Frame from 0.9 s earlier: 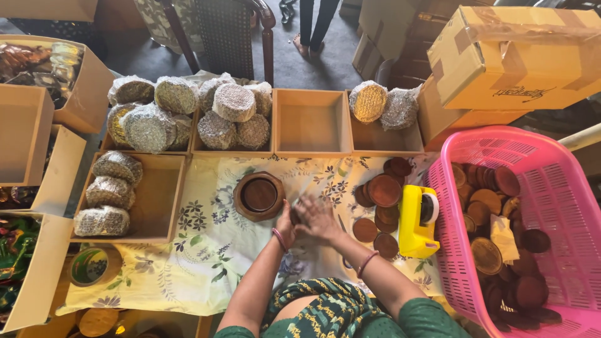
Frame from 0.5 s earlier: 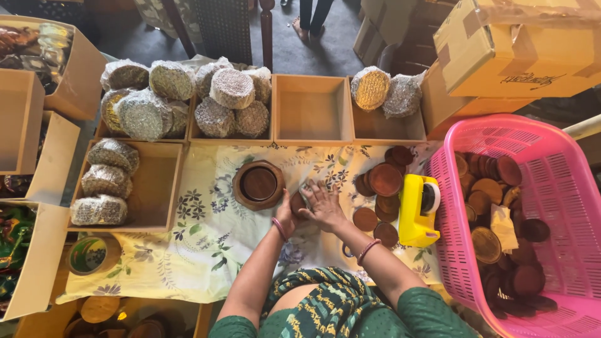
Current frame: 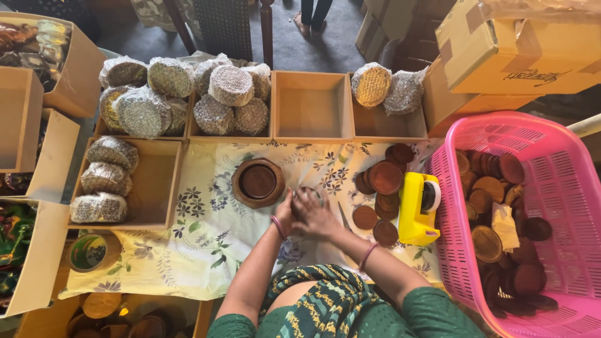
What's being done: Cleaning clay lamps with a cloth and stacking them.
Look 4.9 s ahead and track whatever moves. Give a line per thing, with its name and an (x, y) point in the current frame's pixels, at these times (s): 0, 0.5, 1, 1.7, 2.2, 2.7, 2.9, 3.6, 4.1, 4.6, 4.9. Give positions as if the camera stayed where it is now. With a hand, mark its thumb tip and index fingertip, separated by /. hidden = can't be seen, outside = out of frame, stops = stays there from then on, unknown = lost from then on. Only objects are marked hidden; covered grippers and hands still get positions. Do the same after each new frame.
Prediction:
round brown clay disc: (302, 202) (308, 199) (291, 188) (293, 185) (299, 185) (309, 180) (301, 191) (302, 189) (299, 188) (271, 178) (261, 184)
small pale cleaning cloth: (311, 194) (325, 183) (299, 177) (307, 178) (303, 192) (301, 187) (307, 175) (305, 181) (302, 179) (315, 203) (384, 170)
left hand: (288, 189)/(304, 190) (298, 187)/(306, 184) (279, 170)/(310, 171) (276, 170)/(298, 160) (284, 169)/(310, 166) (285, 172)/(313, 173) (288, 175)/(311, 172) (284, 169)/(303, 169) (278, 171)/(305, 168) (269, 174)/(265, 163) (261, 190)/(250, 170)
right hand: (294, 222)/(296, 194) (315, 189)/(322, 175) (295, 211)/(298, 183) (295, 208)/(299, 185) (303, 185)/(308, 177) (298, 204)/(299, 187) (302, 194)/(302, 175) (312, 185)/(314, 175) (289, 210)/(295, 178) (314, 211)/(310, 201) (375, 175)/(379, 170)

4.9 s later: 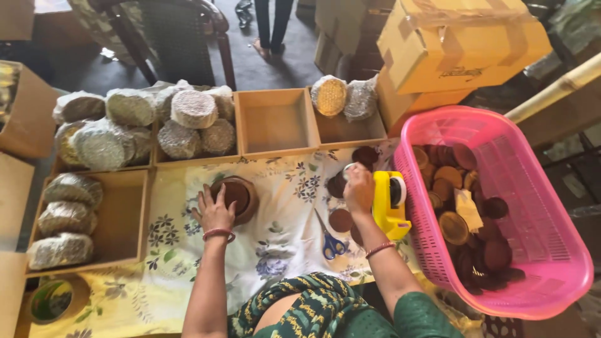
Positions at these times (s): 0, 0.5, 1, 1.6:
round brown clay disc: (352, 185) (347, 183) (287, 204) (286, 204)
small pale cleaning cloth: (350, 171) (342, 180) (289, 216) (288, 207)
left hand: (235, 205)/(222, 186) (296, 216)/(292, 206) (273, 202)/(284, 202) (264, 201)/(283, 203)
right hand: (343, 177)/(346, 172) (341, 193)/(343, 177) (292, 234)/(286, 220) (278, 229)/(271, 210)

